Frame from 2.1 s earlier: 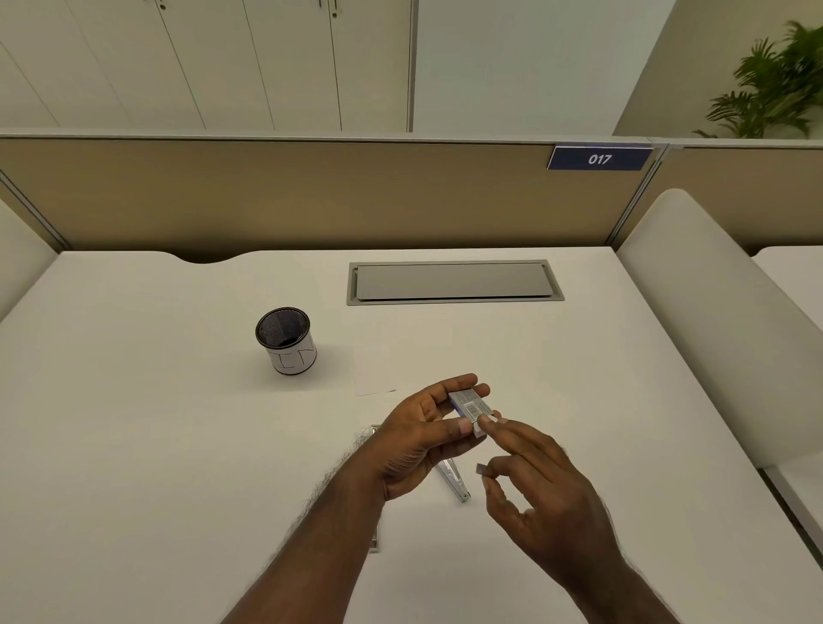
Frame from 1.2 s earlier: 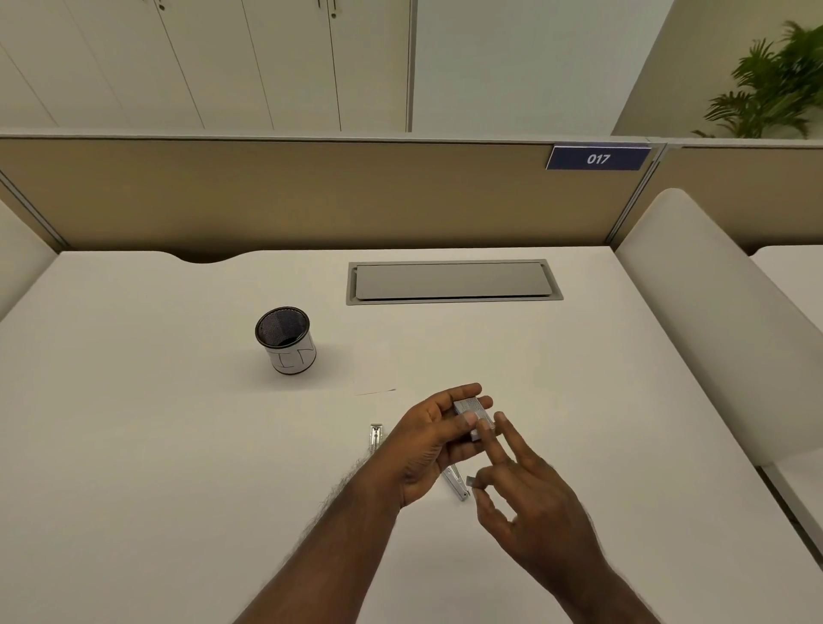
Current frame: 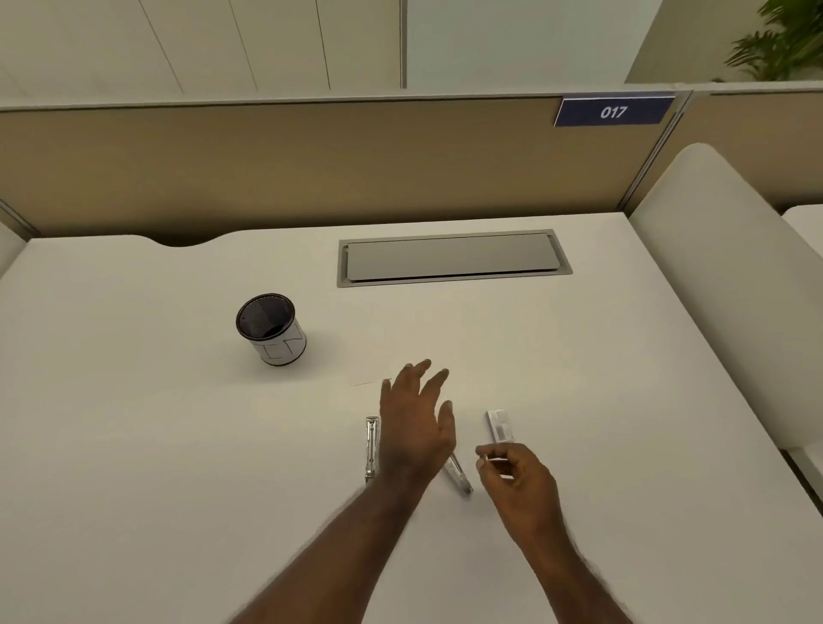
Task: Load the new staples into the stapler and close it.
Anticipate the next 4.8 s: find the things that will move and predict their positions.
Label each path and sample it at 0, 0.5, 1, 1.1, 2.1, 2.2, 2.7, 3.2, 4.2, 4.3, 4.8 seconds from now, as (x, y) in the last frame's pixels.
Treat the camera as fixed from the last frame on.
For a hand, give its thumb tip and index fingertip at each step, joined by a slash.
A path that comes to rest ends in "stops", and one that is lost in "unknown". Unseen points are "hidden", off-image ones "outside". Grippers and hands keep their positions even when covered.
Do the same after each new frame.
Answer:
silver and gray stapler: (372, 457) (372, 457) (328, 494) (332, 492) (345, 488) (345, 489) (340, 498) (337, 502) (335, 492) (339, 494) (335, 513)
left hand: (445, 403)/(444, 369) (352, 446)/(347, 418) (347, 453)/(369, 458) (347, 460)/(363, 452) (373, 445)/(380, 430) (372, 445)/(384, 428) (378, 444)/(400, 440) (383, 442)/(403, 435) (379, 435)/(397, 422) (382, 435)/(399, 422) (390, 440)/(410, 430)
right hand: (482, 464)/(479, 453) (353, 477)/(351, 480) (363, 466)/(350, 467) (363, 466)/(354, 464) (390, 446)/(382, 437) (392, 445)/(382, 436) (383, 444)/(366, 426) (388, 452)/(369, 429) (386, 464)/(385, 461) (390, 452)/(389, 446) (390, 435)/(377, 421)

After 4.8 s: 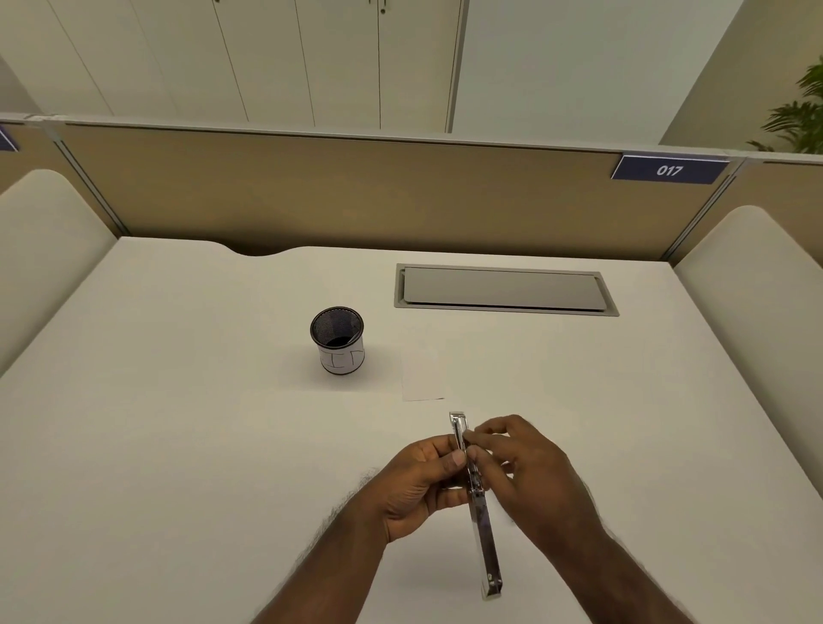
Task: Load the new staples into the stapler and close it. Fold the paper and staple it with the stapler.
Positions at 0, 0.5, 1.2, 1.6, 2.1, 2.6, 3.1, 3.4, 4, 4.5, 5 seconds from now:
silver and gray stapler: (477, 499) (451, 466) (456, 475) (454, 475) (437, 486) (425, 486) (430, 494) stops
small white paper: (424, 380) (424, 380) (424, 380) (424, 380) (424, 380) (424, 380) (428, 389) (426, 385) (434, 403) (425, 418) (413, 413)
left hand: (469, 453)/(484, 446) (437, 435)/(444, 428) (455, 480)/(462, 450) (448, 460)/(459, 448) (407, 458)/(407, 442) (418, 430)/(408, 400) (425, 398)/(418, 380) (418, 385)/(419, 388) (397, 405)/(422, 407) (418, 411)/(435, 420) (406, 406)/(424, 403)
right hand: (473, 448)/(460, 433) (491, 489)/(490, 469) (457, 467)/(441, 461) (447, 462)/(449, 463) (421, 479)/(438, 477) (406, 484)/(425, 466) (387, 497)/(420, 465) (410, 462)/(433, 426) (451, 394)/(451, 393) (432, 417)/(433, 394) (418, 421)/(421, 387)

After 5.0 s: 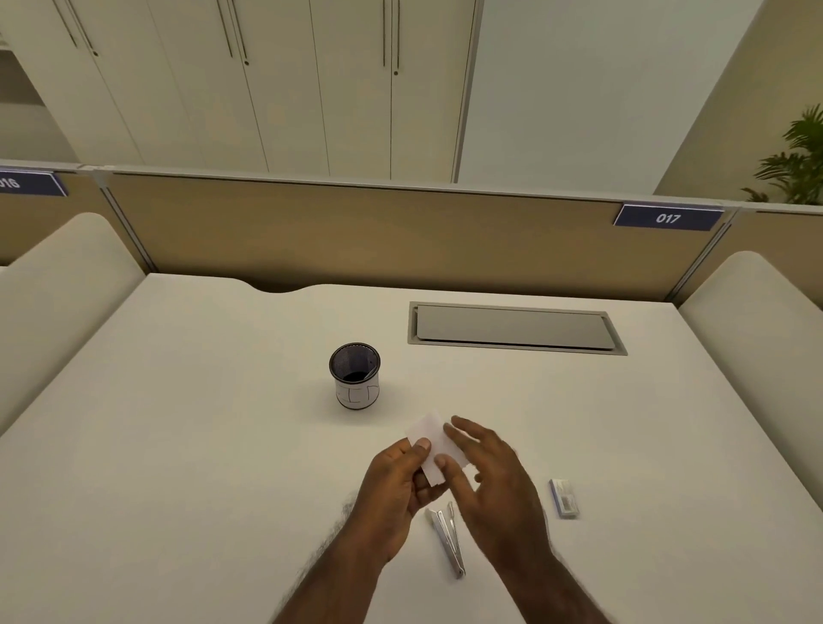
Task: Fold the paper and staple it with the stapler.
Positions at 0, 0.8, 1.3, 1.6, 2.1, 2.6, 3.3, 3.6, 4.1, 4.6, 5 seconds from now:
silver and gray stapler: (450, 540) (450, 540) (450, 540) (450, 540) (450, 540) (454, 509) (464, 462) (456, 473) (458, 472) (451, 477) (456, 517)
small white paper: (437, 448) (443, 457) (438, 478) (438, 483) (403, 460) (409, 457) (423, 454) (433, 464) (441, 472) (434, 478) (402, 459)
left hand: (428, 442)/(445, 439) (430, 448)/(448, 446) (447, 449)/(443, 445) (434, 442)/(439, 450) (390, 455)/(402, 443) (395, 453)/(398, 441) (411, 441)/(414, 430) (424, 450)/(428, 440) (430, 458)/(438, 448) (422, 463)/(427, 454) (390, 460)/(385, 432)
right hand: (441, 456)/(442, 423) (458, 449)/(456, 460) (449, 469)/(453, 480) (445, 472)/(448, 480) (432, 529)/(458, 489) (446, 518)/(447, 494) (456, 471)/(450, 465) (441, 471)/(442, 480) (443, 472)/(453, 483) (442, 473)/(444, 485) (436, 501)/(450, 506)

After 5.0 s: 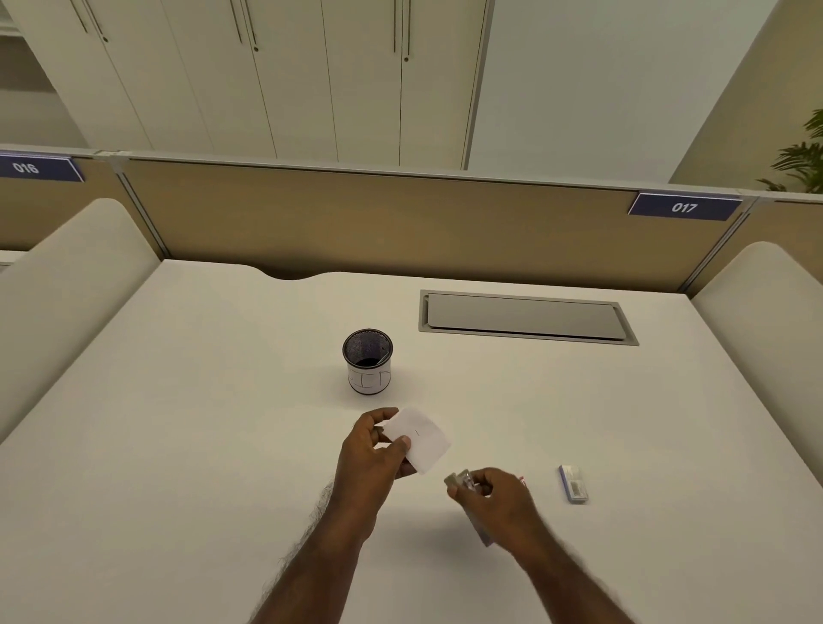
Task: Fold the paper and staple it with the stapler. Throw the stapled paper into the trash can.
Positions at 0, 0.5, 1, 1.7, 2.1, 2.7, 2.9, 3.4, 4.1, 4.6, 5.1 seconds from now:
small white paper: (418, 439) (430, 409) (495, 262) (580, 168) (603, 177) (590, 202) (602, 188) (486, 293) (441, 410) (400, 368) (359, 351)
left hand: (404, 440)/(400, 414) (406, 407)/(406, 410) (456, 262)/(459, 261) (544, 174)/(573, 155) (590, 162)/(588, 156) (581, 185)/(577, 179) (524, 184)/(500, 163) (471, 286)/(485, 271) (407, 405)/(416, 393) (389, 442)/(377, 415) (387, 440)/(374, 414)
right hand: (448, 481)/(462, 487) (442, 492)/(473, 483) (530, 275)/(514, 269) (595, 219)/(623, 155) (665, 164)/(613, 161) (645, 185)/(617, 164) (624, 189)/(623, 165) (486, 326)/(484, 279) (467, 406)/(457, 399) (421, 363)/(422, 356) (366, 342)/(368, 342)

